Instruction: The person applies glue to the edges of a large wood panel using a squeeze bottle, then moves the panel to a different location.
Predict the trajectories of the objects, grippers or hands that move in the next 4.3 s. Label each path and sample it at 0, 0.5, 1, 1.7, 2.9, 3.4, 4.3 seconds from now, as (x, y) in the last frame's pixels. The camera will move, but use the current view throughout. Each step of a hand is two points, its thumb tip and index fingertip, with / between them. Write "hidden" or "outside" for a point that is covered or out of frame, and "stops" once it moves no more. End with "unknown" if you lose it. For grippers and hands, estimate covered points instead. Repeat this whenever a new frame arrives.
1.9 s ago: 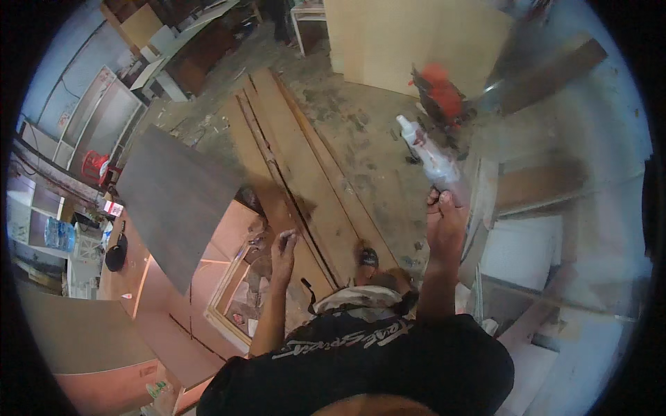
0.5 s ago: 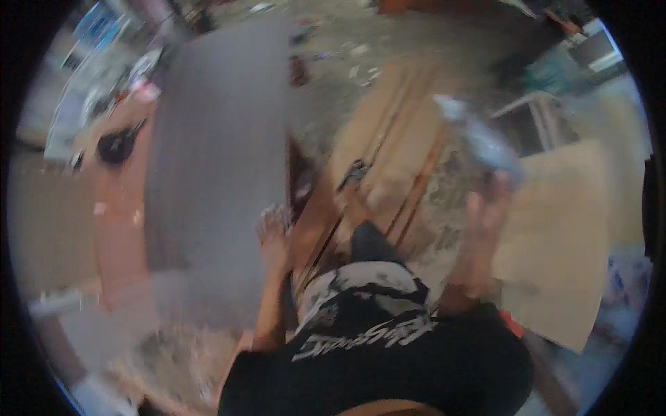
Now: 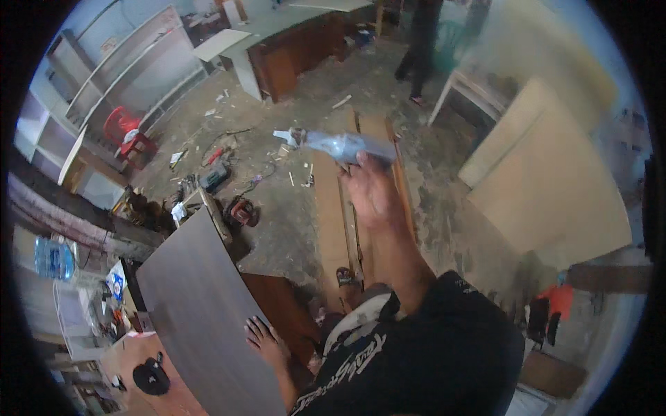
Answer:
translucent plastic glue squeeze bottle: (343, 147) (322, 116) (269, 135) (232, 187) (228, 193) (223, 203) (223, 202)
left hand: (270, 327)/(254, 317) (247, 278)/(231, 268) (221, 224)/(199, 216) (200, 220)/(199, 223) stops
right hand: (364, 158)/(361, 143) (334, 120)/(336, 110) (275, 138)/(282, 127) (230, 177)/(236, 169) (223, 191)/(232, 172) (221, 212)/(225, 184) (221, 214)/(226, 190)

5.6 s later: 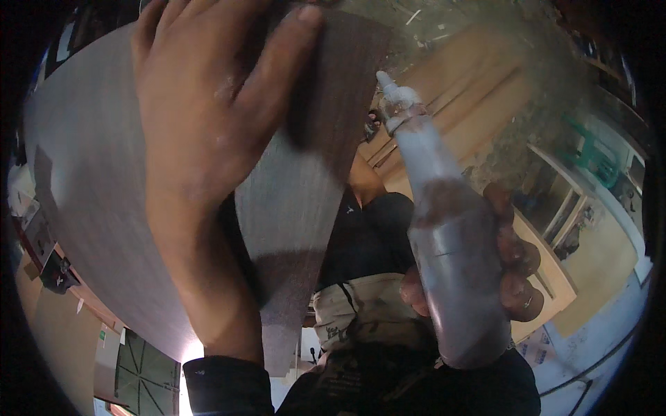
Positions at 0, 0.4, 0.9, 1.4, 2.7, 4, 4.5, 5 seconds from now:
translucent plastic glue squeeze bottle: (447, 224) (515, 180) (505, 176) (498, 181) (453, 229) (355, 333) (342, 338) (329, 351)
left hand: (316, 17)/outside (315, 19)/outside (302, 24)/outside (313, 24)/outside (147, 259)/(104, 234) (214, 345)/(178, 331) (209, 342)/(173, 330) (207, 343)/(174, 333)
right hand: (438, 285)/(502, 221) (526, 255)/(549, 182) (535, 233)/(547, 167) (533, 232)/(544, 167) (493, 272)/(503, 207) (369, 351)/(377, 323) (338, 343)/(348, 337) (323, 351)/(331, 357)

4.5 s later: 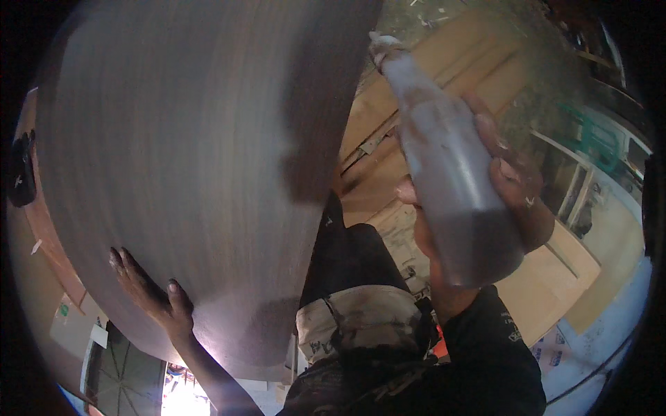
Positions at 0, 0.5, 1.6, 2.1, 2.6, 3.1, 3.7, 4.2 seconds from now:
translucent plastic glue squeeze bottle: (443, 161) (407, 234) (346, 330) (325, 362) (325, 370) (330, 338) (328, 337) (323, 345)
left hand: (172, 280)/(123, 251) (167, 275)/(120, 247) (162, 264)/(121, 247) (199, 304)/(160, 283) (223, 301)/(189, 289) (258, 296)/(236, 285) (270, 278)/(242, 264) (276, 261)/(247, 245)
right hand: (430, 192)/(457, 141) (386, 258)/(416, 239) (333, 334)/(354, 344) (317, 363)/(336, 374) (324, 380)/(335, 374) (326, 345)/(336, 343) (322, 339)/(326, 339) (325, 351)/(325, 354)

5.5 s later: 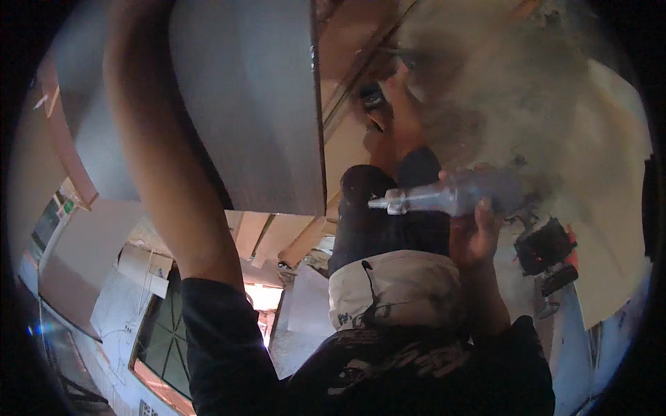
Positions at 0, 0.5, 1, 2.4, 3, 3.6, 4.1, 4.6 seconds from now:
translucent plastic glue squeeze bottle: (458, 196) (462, 168) (586, 284) hidden hidden hidden hidden hidden
right hand: (482, 203)/(473, 167) (500, 163)/(479, 145) (609, 299)/(606, 276) unknown

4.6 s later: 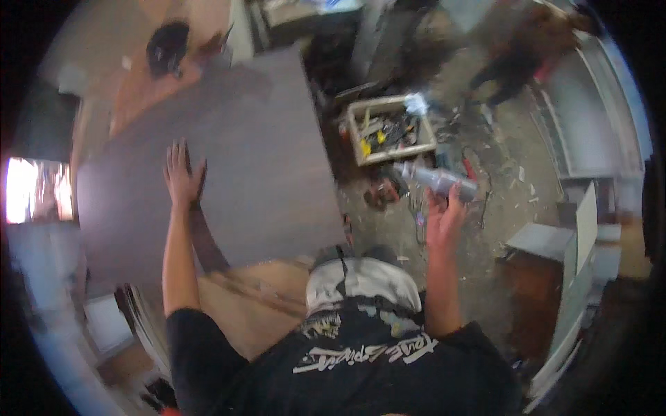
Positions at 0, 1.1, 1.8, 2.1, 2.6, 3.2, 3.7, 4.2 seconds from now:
translucent plastic glue squeeze bottle: (437, 180) (364, 247) (376, 256) (379, 269) (378, 277) (382, 289) (385, 295) (376, 312)
left hand: (203, 160)/(184, 140) (166, 146)/(156, 137) (181, 146)/(167, 134) (185, 150)/(173, 138) (189, 147)/(175, 134) (192, 147)/(179, 133) (194, 153)/(183, 136) (186, 147)/(175, 137)
right hand: (459, 187)/(457, 181) (385, 247)/(379, 240) (389, 259)/(398, 250) (383, 276)/(403, 266) (389, 291)/(400, 277) (409, 311)/(411, 288) (409, 316)/(421, 294) (414, 325)/(422, 307)

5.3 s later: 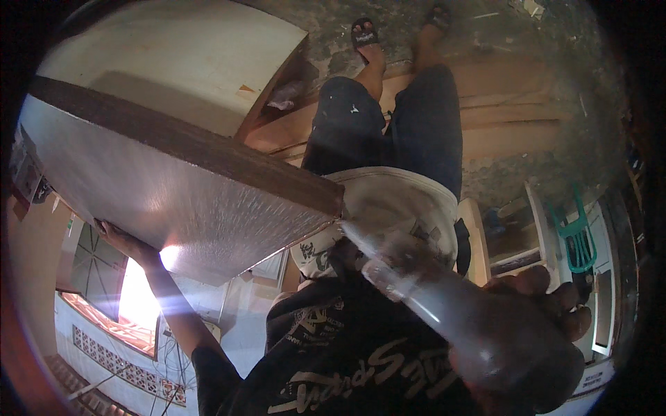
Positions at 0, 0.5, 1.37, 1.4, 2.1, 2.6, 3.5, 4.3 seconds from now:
translucent plastic glue squeeze bottle: (473, 317) (517, 264) (486, 121) (499, 111) hidden hidden hidden hidden
left hand: (104, 224)/(99, 214) (108, 216)/(101, 204) (114, 197)/(104, 198) (115, 195)/(105, 197) (129, 187)/(110, 199) (134, 207)/(111, 216) (132, 226)/(115, 227) (137, 226)/(115, 227)
right hand: (520, 385)/(569, 357) (558, 299)/(579, 259) (542, 147)/(532, 104) (550, 148)/(541, 107) unknown

